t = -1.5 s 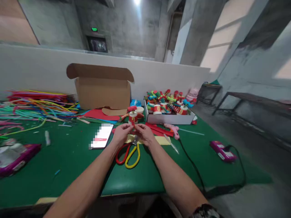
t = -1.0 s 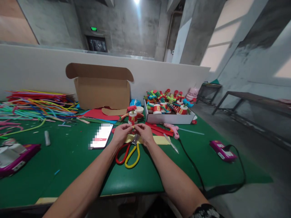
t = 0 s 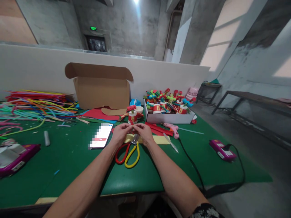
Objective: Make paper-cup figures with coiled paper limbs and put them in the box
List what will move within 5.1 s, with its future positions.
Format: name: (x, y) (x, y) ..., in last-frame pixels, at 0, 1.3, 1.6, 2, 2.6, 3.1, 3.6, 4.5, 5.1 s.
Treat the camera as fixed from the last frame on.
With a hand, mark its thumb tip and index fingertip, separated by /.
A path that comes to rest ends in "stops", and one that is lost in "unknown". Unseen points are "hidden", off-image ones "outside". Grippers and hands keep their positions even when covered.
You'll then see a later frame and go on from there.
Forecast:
pink hot glue gun: (173, 128) (173, 128) (173, 128) (173, 128) (170, 126) (170, 115) (149, 117) (144, 118) (141, 120)
left hand: (135, 125)/(132, 127) (136, 127)/(134, 127) (135, 126)/(132, 126) (134, 125)/(131, 125) (135, 125)/(132, 125) (134, 124)/(131, 124) (132, 124)/(129, 124) stops
right hand: (132, 125)/(133, 126) (133, 125)/(134, 126) (137, 123)/(139, 125) (140, 127)/(140, 128) (173, 129)/(173, 127) (172, 122)/(173, 117) (147, 122)/(150, 122) (144, 123)/(144, 122) (142, 125)/(141, 121)

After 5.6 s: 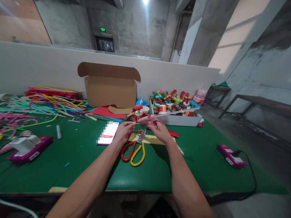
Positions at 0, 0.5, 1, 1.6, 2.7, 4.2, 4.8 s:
pink hot glue gun: (149, 121) (149, 120) (148, 120) (148, 121) hidden (173, 127) (175, 130)

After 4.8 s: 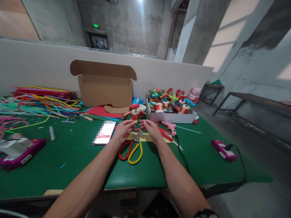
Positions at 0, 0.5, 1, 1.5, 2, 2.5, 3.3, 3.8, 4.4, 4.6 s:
small red and yellow folded paper limb: (135, 122) (137, 124) (138, 123) (138, 124) (137, 125) (138, 126) (140, 126) stops
left hand: (137, 122)/(134, 121) (139, 125)/(136, 123) (140, 124)/(136, 124) (139, 124)/(135, 124) (138, 122)/(136, 122) (139, 124)/(136, 124) (138, 126)/(141, 127) stops
right hand: (143, 121)/(139, 121) (137, 125)/(137, 125) (136, 125)/(137, 125) (136, 124)/(137, 125) (136, 125)/(138, 126) (136, 126)/(138, 128) (138, 126)/(140, 128) (139, 126)/(140, 128) (140, 125)/(141, 127) (140, 123)/(142, 126)

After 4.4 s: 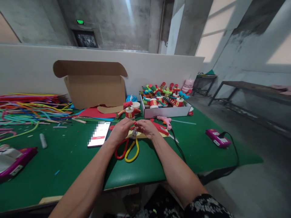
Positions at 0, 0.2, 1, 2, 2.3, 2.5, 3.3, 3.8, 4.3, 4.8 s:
scissors with red and yellow handles: (129, 145) (129, 145) (129, 145) (129, 145) (129, 145) (129, 145) (134, 142) (125, 136) (134, 127) (135, 127)
small red and yellow folded paper limb: (135, 124) (135, 122) (132, 120) (132, 121) (132, 121) (132, 121) (138, 116) (143, 112) (149, 109) (149, 111)
left hand: (130, 124)/(137, 123) (130, 124)/(137, 123) (134, 121)/(132, 122) (133, 120)/(132, 121) (134, 121)/(133, 122) (134, 122)/(132, 124) (128, 151)/(130, 145) (124, 150)/(122, 138) (132, 134)/(135, 122) (131, 133)/(136, 123)
right hand: (134, 122)/(136, 124) (134, 120)/(136, 123) (132, 121)/(133, 120) (131, 120)/(133, 121) (132, 120)/(134, 121) (131, 121)/(133, 122) (138, 116)/(140, 115) (143, 112)/(145, 112) (150, 110)/(151, 110) (148, 111)/(148, 110)

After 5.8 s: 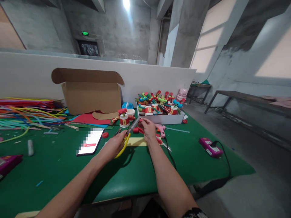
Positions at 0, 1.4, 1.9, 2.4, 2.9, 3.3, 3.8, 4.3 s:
scissors with red and yellow handles: (126, 135) (124, 157) (119, 147) (122, 137) stops
small red and yellow folded paper limb: (140, 119) (131, 124) (148, 115) (136, 120) (139, 120) stops
left hand: (124, 142)/(130, 133) (127, 136)/(126, 137) (113, 151)/(113, 151) (118, 143)/(118, 139) (119, 141)/(118, 137) (119, 141)/(119, 137) stops
right hand: (139, 119)/(140, 119) (130, 124)/(132, 123) (146, 114)/(149, 114) (135, 120)/(138, 119) stops

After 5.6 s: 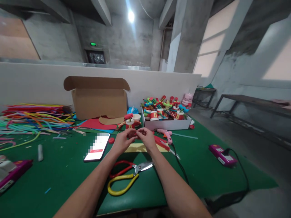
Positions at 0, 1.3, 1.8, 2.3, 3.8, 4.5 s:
small red and yellow folded paper limb: (136, 131) (133, 133) (131, 134) (132, 132) (132, 134) (133, 136)
left hand: (137, 136)/(137, 132) (132, 134)/(133, 132) (132, 135)/(133, 132) (131, 132)/(132, 135) (132, 134)/(131, 136) (132, 135)/(131, 134)
right hand: (135, 132)/(137, 131) (133, 132)/(134, 134) (132, 136)/(132, 133) stops

